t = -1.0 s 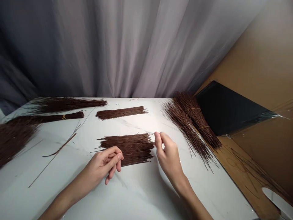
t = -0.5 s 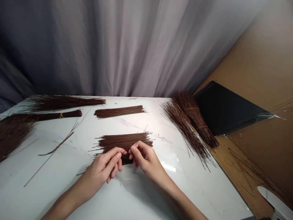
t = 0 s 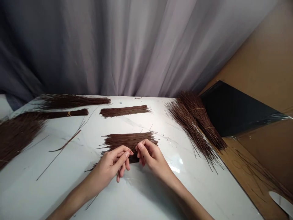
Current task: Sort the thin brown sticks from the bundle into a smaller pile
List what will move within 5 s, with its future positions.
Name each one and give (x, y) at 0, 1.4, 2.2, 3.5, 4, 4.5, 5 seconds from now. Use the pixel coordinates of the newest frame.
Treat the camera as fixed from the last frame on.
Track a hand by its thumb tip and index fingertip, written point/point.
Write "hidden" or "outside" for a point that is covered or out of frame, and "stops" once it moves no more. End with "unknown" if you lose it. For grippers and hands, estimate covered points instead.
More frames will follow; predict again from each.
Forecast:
few thin brown sticks: (131, 152) (199, 128) hidden hidden hidden hidden hidden
left hand: (130, 152)/(132, 156) (125, 155)/(126, 159) (125, 152)/(127, 154) (126, 152)/(128, 156) stops
right hand: (139, 143)/(138, 150) (200, 130)/(198, 129) (181, 134)/(182, 131) (195, 124)/(196, 124) (194, 123)/(194, 125) (188, 131)/(190, 130) (191, 124)/(191, 125)

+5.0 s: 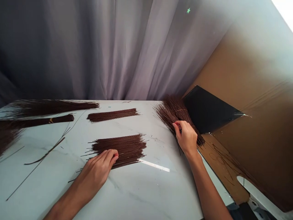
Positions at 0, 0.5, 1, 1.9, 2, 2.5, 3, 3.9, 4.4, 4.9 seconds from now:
loose bundle of brown sticks: (173, 123) (173, 123) (173, 123) (173, 123) (173, 123) (174, 125) (174, 126) (173, 127) (174, 128) (174, 130)
few thin brown sticks: (174, 123) (160, 124) (176, 120) hidden hidden hidden hidden hidden hidden hidden
right hand: (174, 124)/(175, 125) (162, 126)/(161, 125) (177, 119)/(177, 122) (172, 121)/(176, 117) (170, 124)/(180, 114) (176, 129)/(179, 126) (173, 128)/(178, 123) (173, 133)/(179, 130) (175, 133)/(178, 130) (170, 136)/(180, 133)

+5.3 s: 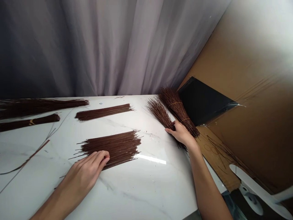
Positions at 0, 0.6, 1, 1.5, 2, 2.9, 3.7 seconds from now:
left hand: (105, 160)/(109, 160) (106, 160)/(109, 160) (106, 159)/(109, 160) (101, 155)/(104, 156) (92, 148)/(98, 149) (94, 151)/(100, 154) (93, 151)/(98, 155)
right hand: (167, 129)/(172, 126) (168, 128)/(175, 126) (170, 130)/(176, 126) (150, 127)/(152, 117) (128, 134)/(125, 134) (114, 113)/(113, 114) (112, 116)/(112, 116)

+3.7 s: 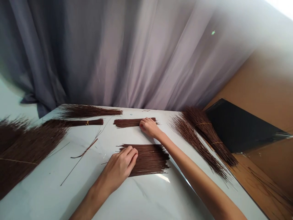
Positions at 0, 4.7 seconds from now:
right hand: (142, 126)/(141, 127) (153, 146)/(155, 154)

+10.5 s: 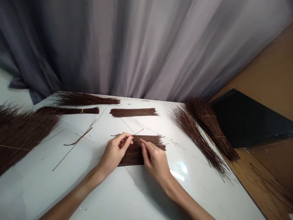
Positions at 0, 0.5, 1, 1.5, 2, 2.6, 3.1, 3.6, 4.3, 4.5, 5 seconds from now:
few thin brown sticks: (132, 136) (134, 135) (130, 134) (133, 138) (138, 154) (141, 156) (142, 156) (137, 144) (136, 150) (134, 148) (138, 155)
left hand: (133, 137)/(133, 141) (135, 135)/(134, 140) (132, 133)/(131, 141) (135, 137)/(132, 146) (140, 154)/(135, 162) (141, 156)/(137, 164) (143, 156)/(137, 165) (138, 142)/(137, 152) (138, 148)/(135, 155) (137, 146)/(134, 153) (141, 152)/(139, 157)
right hand: (143, 145)/(138, 140) (142, 147)/(136, 143) (138, 145)/(138, 151) (139, 144)/(140, 151) (142, 144)/(143, 150) (144, 145)/(144, 149) (146, 147)/(146, 151) (148, 147)/(147, 152) (153, 143)/(151, 146) (153, 144)/(149, 142) (151, 145)/(145, 143)

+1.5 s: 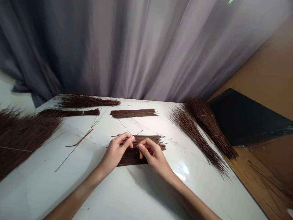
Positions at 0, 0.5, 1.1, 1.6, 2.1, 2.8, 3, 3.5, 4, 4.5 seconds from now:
few thin brown sticks: (133, 138) (139, 154) (141, 156) (142, 155) (137, 144) (136, 150) (134, 148) (138, 154) (138, 154) (135, 146)
left hand: (135, 136)/(132, 146) (140, 153)/(136, 161) (142, 155)/(138, 163) (143, 155)/(138, 164) (138, 142)/(138, 151) (138, 147)/(136, 154) (137, 146)/(134, 153) (141, 151)/(140, 156) (140, 153)/(138, 158) (134, 143)/(133, 147)
right hand: (139, 144)/(140, 150) (142, 144)/(143, 150) (144, 145)/(144, 149) (146, 146)/(146, 150) (148, 147)/(147, 151) (153, 143)/(151, 146) (153, 144)/(149, 142) (151, 145)/(145, 143) (153, 144)/(145, 142) (142, 150)/(141, 149)

